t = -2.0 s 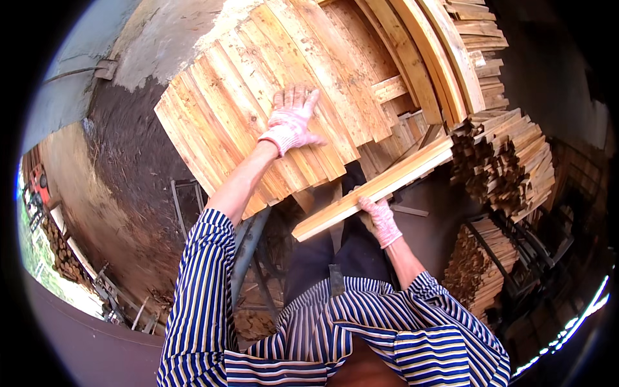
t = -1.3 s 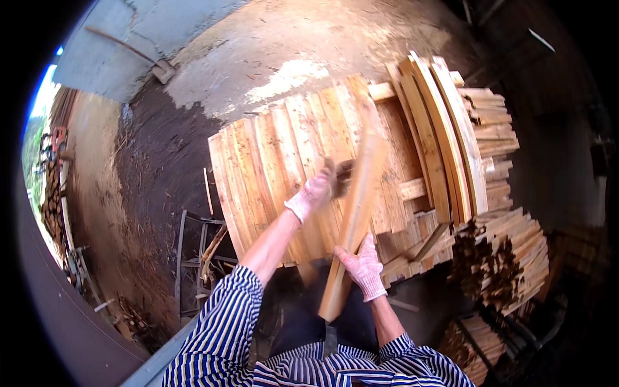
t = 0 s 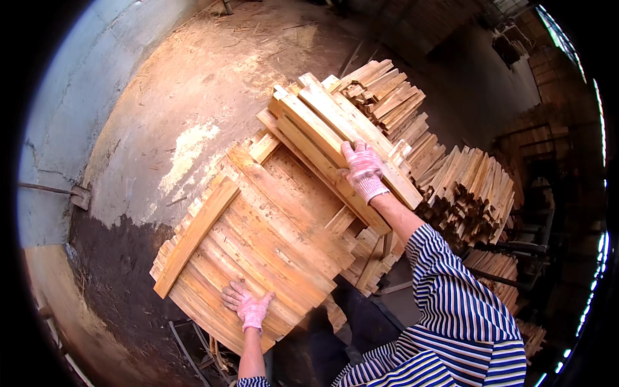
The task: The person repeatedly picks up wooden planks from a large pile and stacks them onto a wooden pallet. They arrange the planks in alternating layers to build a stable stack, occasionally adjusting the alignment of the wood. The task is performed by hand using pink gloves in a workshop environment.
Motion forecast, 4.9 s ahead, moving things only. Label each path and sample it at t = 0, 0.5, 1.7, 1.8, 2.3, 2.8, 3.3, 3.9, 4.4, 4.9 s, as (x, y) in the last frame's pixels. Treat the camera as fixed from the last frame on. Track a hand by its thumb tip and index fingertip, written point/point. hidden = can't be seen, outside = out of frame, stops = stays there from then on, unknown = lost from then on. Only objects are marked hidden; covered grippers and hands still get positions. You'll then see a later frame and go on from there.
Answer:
wooden plank: (329, 155) (318, 208) (285, 305) (288, 305) (300, 295) stops
wooden plank: hidden hidden hidden hidden (314, 153) (312, 218) (286, 236) (294, 232) stops
wooden plank: hidden hidden hidden hidden hidden (316, 157) (291, 205) stops
wooden plank: hidden hidden hidden hidden hidden hidden (308, 160) (307, 193) stops
wooden plank: hidden hidden hidden hidden hidden hidden hidden (365, 140) (322, 166) (319, 178)
left hand: (274, 296)/(229, 284) (265, 249)/(277, 237) (251, 356)/(235, 342) (257, 358)/(231, 339) (298, 200)/(292, 192) (286, 195)/(294, 184) (268, 224)/(279, 214) (277, 215)/(283, 210) (269, 221)/(276, 212) (274, 218)/(279, 214)
right hand: (343, 172)/(348, 142) (328, 233)/(328, 198) (282, 320)/(269, 329) (285, 319)/(264, 323) (332, 183)/(333, 160) (331, 189)/(329, 169) (327, 189)/(321, 164) (357, 154)/(363, 129) (319, 181)/(318, 159) (348, 158)/(349, 137)

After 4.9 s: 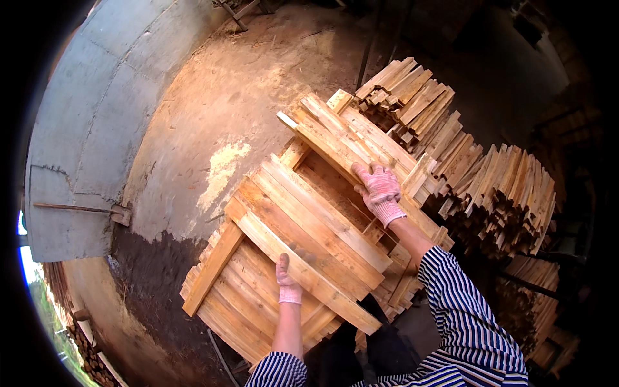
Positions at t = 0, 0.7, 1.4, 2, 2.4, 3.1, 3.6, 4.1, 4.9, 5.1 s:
wooden plank: (302, 267) (301, 273) (302, 271) (298, 273) (298, 273) (314, 225) (307, 226) (308, 223) (316, 228) (314, 237)
wooden plank: (368, 164) (386, 133) (388, 137) (388, 137) (388, 137) (388, 137) (388, 137) (351, 175) (367, 159) (365, 163)
wooden plank: hidden (341, 168) (343, 166) (354, 158) (337, 201) (338, 200) hidden hidden hidden hidden
wooden plank: hidden hidden hidden hidden (370, 163) (365, 161) (337, 182) (333, 188) hidden hidden
left hand: (284, 254)/(292, 247) (285, 256)/(293, 249) (284, 256)/(293, 248) (281, 258)/(292, 249) (281, 255)/(292, 246) (297, 200)/(312, 200) (295, 202)/(311, 204) (300, 204)/(310, 202) (365, 229)/(339, 181) unknown
right hand: (360, 186)/(360, 163) (386, 147)/(382, 125) (351, 175)/(343, 150) (358, 175)/(348, 153) (341, 201)/(340, 186) (357, 173)/(357, 148) (336, 177)/(335, 162) (357, 163)/(363, 170) (365, 163)/(361, 150) (416, 161)/(423, 152)

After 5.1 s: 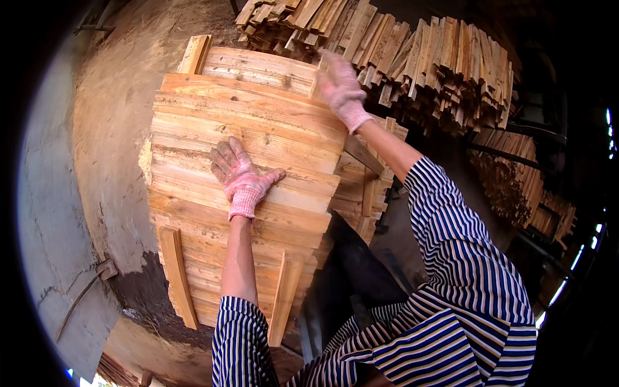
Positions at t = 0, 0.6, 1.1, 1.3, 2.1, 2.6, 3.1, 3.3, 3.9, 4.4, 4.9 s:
wooden plank: hidden (363, 152) (373, 213) (330, 220) (266, 229) (217, 229) (221, 206) stops
bundle of wooden planks: hidden hidden hidden hidden hidden hidden (472, 48) (472, 48) (485, 58) (476, 55) (471, 68)
right hand: (316, 67)/(323, 52) (377, 149)/(374, 152) (349, 259)/(349, 242) (313, 275)/(314, 254) (276, 262)/(250, 249) (252, 216)/(231, 199) (455, 111)/(462, 118) (484, 104)/(486, 115) (480, 82)/(487, 88) (470, 57)/(471, 70) (477, 91)/(460, 92)

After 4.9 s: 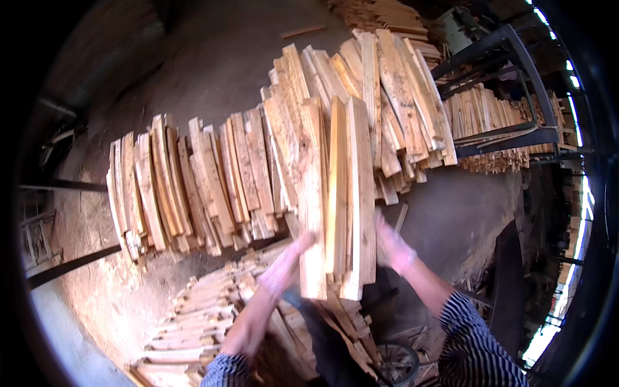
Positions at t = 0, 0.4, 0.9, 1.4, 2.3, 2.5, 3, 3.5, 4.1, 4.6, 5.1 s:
bundle of wooden planks: (336, 198) (313, 313) outside outside outside outside outside outside outside outside outside
left hand: (320, 235)/(322, 232) (336, 356)/(307, 317) outside outside outside outside outside outside outside outside outside
right hand: (374, 214)/(354, 216) (358, 320)/(347, 297) outside outside outside outside outside outside outside outside outside/(165, 381)

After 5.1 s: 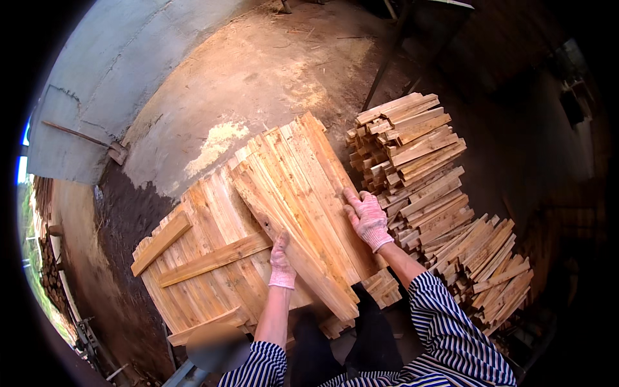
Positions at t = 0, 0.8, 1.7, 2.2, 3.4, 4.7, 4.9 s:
wooden plank: (205, 327) (205, 327) (205, 327) (205, 327) (208, 321) (205, 309) (202, 307)
wooden plank: (224, 255) (224, 255) (224, 255) (224, 255) (297, 306) (306, 274) (300, 272)
bundle of wooden planks: (293, 242) (258, 259) hidden hidden hidden hidden hidden
wooden plank: (343, 189) (324, 206) hidden hidden hidden hidden hidden
wooden plank: hidden hidden (242, 303) (225, 310) hidden hidden hidden
left hand: (281, 234)/(286, 228) (247, 258)/(267, 244) (212, 310)/(232, 291) (203, 314)/(225, 294) (210, 332)/(202, 314) (207, 322)/(198, 302) (206, 323)/(197, 301)
right hand: (347, 209)/(347, 188) (279, 294)/(267, 248) (257, 182)/(228, 186) (229, 270)/(209, 258) (306, 312)/(280, 300) (304, 277)/(295, 269) (308, 284)/(311, 268)

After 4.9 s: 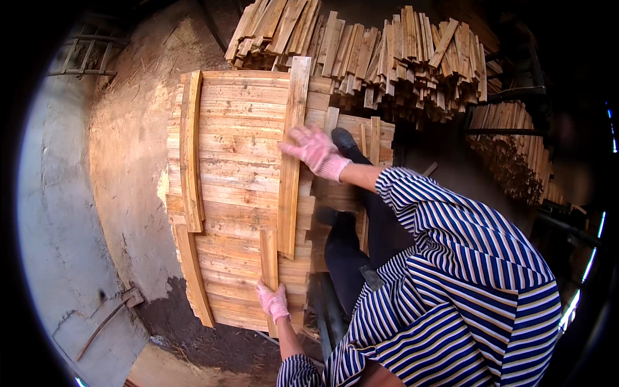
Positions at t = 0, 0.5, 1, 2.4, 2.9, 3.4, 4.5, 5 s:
left hand: (285, 285)/(261, 277) (264, 264)/(244, 270) (313, 260)/(322, 253) (364, 267)/(357, 247) (325, 304)/(318, 285) (312, 285)/(313, 269) (344, 158)/(348, 160) (387, 62)/(382, 61)
right hand: (306, 157)/(293, 142) (350, 158)/(347, 171) (342, 104)/(339, 101) (364, 193)/(364, 191) (354, 204)/(357, 202) (339, 174)/(344, 175) (421, 92)/(428, 100) (433, 61)/(449, 67)

